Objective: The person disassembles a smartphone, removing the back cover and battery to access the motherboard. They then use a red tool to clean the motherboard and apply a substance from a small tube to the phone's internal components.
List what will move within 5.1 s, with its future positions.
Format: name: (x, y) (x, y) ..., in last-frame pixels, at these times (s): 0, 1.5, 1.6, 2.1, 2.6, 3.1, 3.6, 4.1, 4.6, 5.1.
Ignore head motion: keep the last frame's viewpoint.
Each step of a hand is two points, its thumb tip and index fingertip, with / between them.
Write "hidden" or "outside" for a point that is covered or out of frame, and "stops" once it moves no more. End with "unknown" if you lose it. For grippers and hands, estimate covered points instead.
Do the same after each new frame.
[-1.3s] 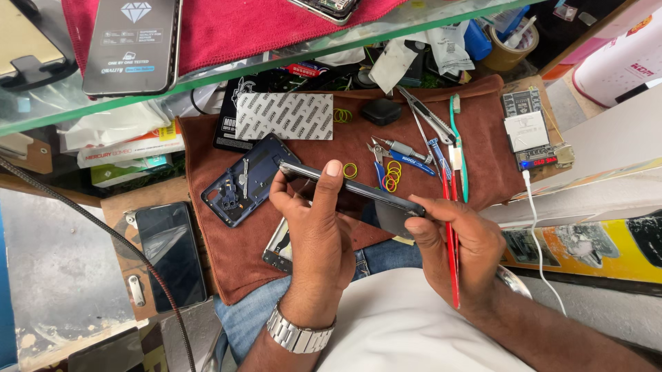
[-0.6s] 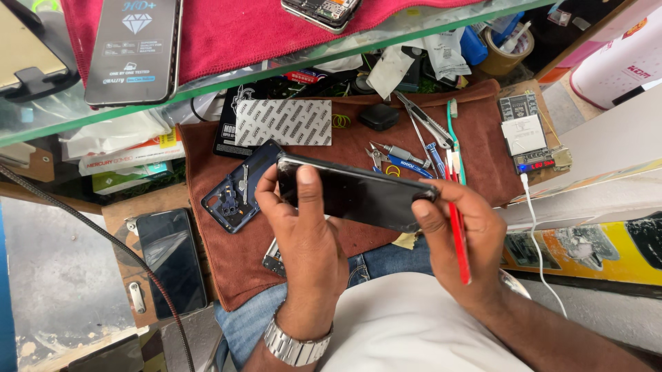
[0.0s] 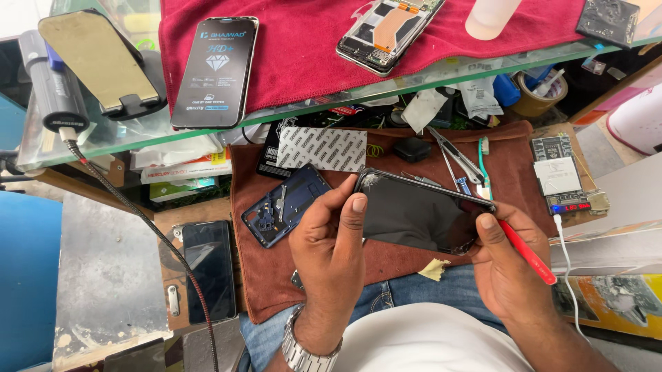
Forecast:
black smartphone with cracked screen: (424, 214) (451, 223) (427, 206) (359, 150) (303, 104) (295, 104) (334, 16) stops
red tweezers: (520, 246) (596, 262) (628, 261) (612, 240) (601, 232) (535, 233) (441, 210) (429, 248) (422, 215) (392, 214)
phone chassis with black flex cables: (297, 279) (297, 279) (297, 279) (297, 279) (297, 279) (297, 279) (297, 279) (297, 279) (326, 249) (305, 233)
left hand: (360, 201)/(359, 182) (412, 241)/(414, 223) (391, 226)/(394, 206) (341, 176)/(343, 159) (310, 121)/(306, 104) (329, 154)/(271, 102) (509, 311)/(541, 297) (378, 202)/(417, 193) (357, 262)/(327, 216) (336, 236)/(288, 196)
right hand: (489, 217)/(471, 204) (546, 240)/(537, 217) (596, 230)/(572, 213) (578, 216)/(574, 210) (564, 213)/(564, 215) (504, 222)/(503, 223) (483, 188)/(430, 209) (405, 275)/(403, 221) (423, 225)/(407, 201) (378, 250)/(382, 214)

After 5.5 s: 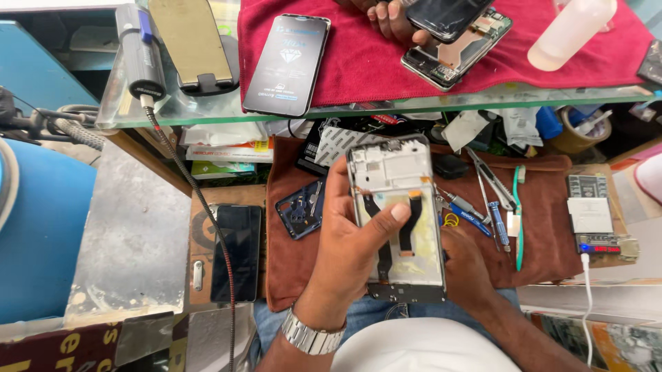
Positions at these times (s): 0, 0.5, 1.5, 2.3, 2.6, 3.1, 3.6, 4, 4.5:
phone chassis with black flex cables: (398, 219) (441, 234) (464, 246) (486, 247) (491, 249) (390, 240) (412, 221) stops
green phone motherboard: (450, 218) (549, 187) (513, 213) (495, 235) (488, 239) (524, 206) (490, 222) (481, 221) (481, 216)
left hand: (402, 209)/(375, 157) (414, 209)/(433, 166) (424, 216)/(455, 203) (445, 262)/(478, 196) (450, 260)/(476, 199) (382, 233)/(387, 217) (452, 225)/(456, 219) (449, 228)/(450, 231) (445, 220)/(445, 223)
right hand: (413, 260)/(420, 243) (591, 203)/(587, 193) (566, 224)/(555, 203) (549, 247)/(541, 230) (538, 250)/(527, 231) (563, 217)/(558, 205) (527, 236)/(523, 223) (515, 238)/(512, 223) (511, 233)/(505, 219)

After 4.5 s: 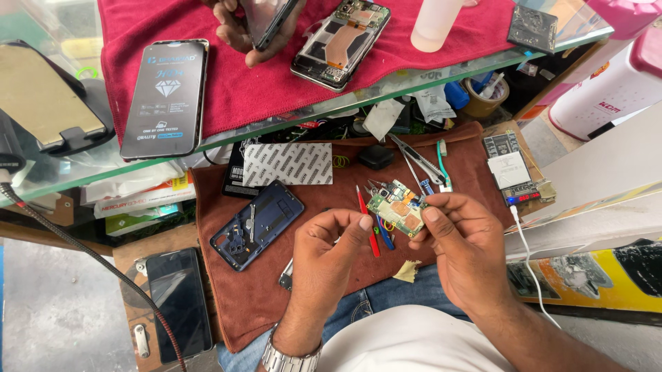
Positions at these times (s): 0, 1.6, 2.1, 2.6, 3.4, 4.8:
phone chassis with black flex cables: (289, 274) (289, 274) (289, 274) (289, 274) (326, 242) (291, 292)
green phone motherboard: (399, 208) (350, 208) (357, 209) (336, 199) (407, 190) (459, 176)
left hand: (368, 221)/(371, 223) (335, 210)/(341, 193) (344, 211)/(349, 195) (323, 205)/(304, 178) (344, 266)/(318, 206) (321, 220)/(353, 182)

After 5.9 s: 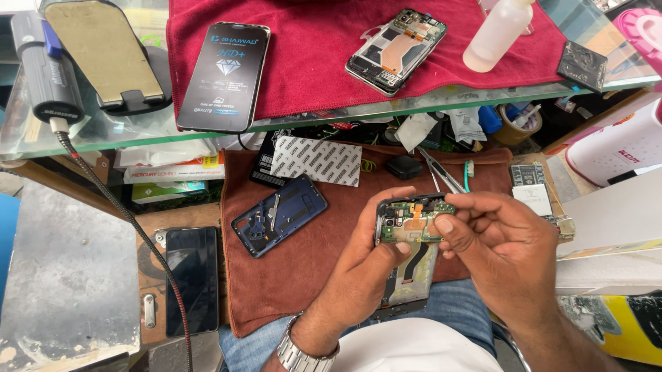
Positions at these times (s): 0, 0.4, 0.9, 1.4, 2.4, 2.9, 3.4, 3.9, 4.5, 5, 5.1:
green phone motherboard: (416, 221) (414, 228) (409, 229) (402, 228) (402, 230) (399, 227) (397, 221) (390, 220) (410, 229) (509, 228) (495, 242)
left hand: (402, 248)/(410, 192) (410, 240)/(422, 222) (404, 237)/(413, 231) (398, 233)/(398, 222) (416, 241)/(408, 226) (411, 236)/(403, 222) (407, 247)/(392, 206) stops
right hand: (447, 224)/(450, 200) (446, 230)/(451, 210) (444, 234)/(433, 215) (451, 236)/(424, 225) (451, 239)/(429, 232) (459, 236)/(432, 221) (460, 246)/(437, 219) (450, 257)/(427, 225) (459, 239)/(464, 222) (534, 242)/(557, 241) (515, 250)/(538, 256)

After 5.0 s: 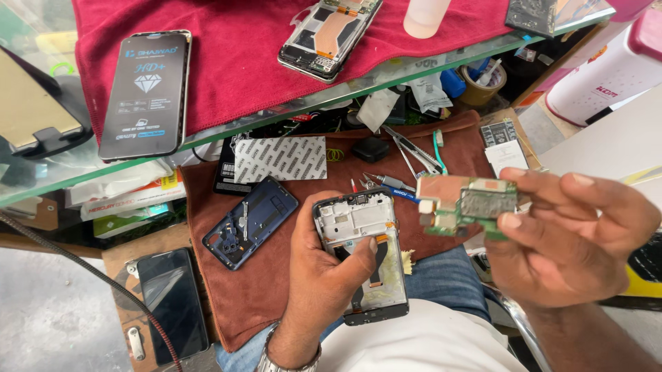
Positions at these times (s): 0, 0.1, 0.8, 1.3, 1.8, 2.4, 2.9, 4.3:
phone chassis with black flex cables: (362, 256) (360, 257) (358, 274) (355, 285) (355, 285) (354, 286) (357, 285) (376, 269)
green phone motherboard: (468, 206) (457, 222) (431, 193) (384, 192) (408, 180) (399, 222) (381, 234) (389, 225)
left hand: (370, 244)/(350, 204) (368, 244)/(347, 204) (376, 254)/(368, 206) (375, 265)/(374, 201) (378, 271)/(375, 209) (380, 277)/(379, 211) (357, 240)/(378, 214) (354, 239)/(377, 215)
right hand: (494, 216)/(516, 211) (478, 226)/(500, 230) (456, 210)/(418, 180) (411, 216)/(378, 149) (416, 210)/(387, 132) (387, 236)/(373, 221) (385, 245)/(351, 225) (403, 226)/(392, 216)

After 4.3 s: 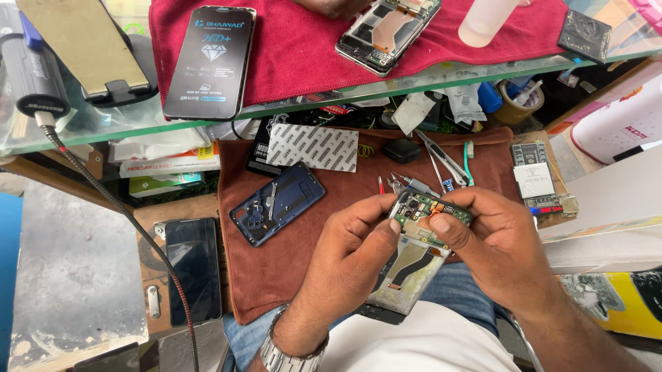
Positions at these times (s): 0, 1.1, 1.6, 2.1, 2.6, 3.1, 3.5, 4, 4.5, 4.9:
phone chassis with black flex cables: (410, 258) (408, 222) (412, 227) (420, 227) (410, 230) (410, 243) (401, 253) (396, 250) (401, 255) (404, 257)
green phone motherboard: (429, 218) (414, 196) (419, 202) (424, 206) (414, 218) (405, 214) (399, 219) (387, 211) (393, 218) (397, 222)
left hand: (397, 224)/(420, 206) (384, 204)/(398, 186) (394, 207)/(404, 186) (397, 214)/(410, 187) (422, 224)/(419, 205) (409, 216)/(410, 201) (418, 229)/(405, 205) (403, 216)/(387, 194) (418, 228)/(396, 202) (422, 233)/(400, 207)
right hand: (442, 221)/(429, 211) (468, 225)/(449, 193) (458, 206)/(459, 206) (461, 204)/(461, 201) (444, 218)/(450, 207) (445, 217)/(441, 197) (435, 227)/(423, 219) (438, 239)/(415, 214) (436, 237)/(425, 234) (435, 240)/(432, 240)

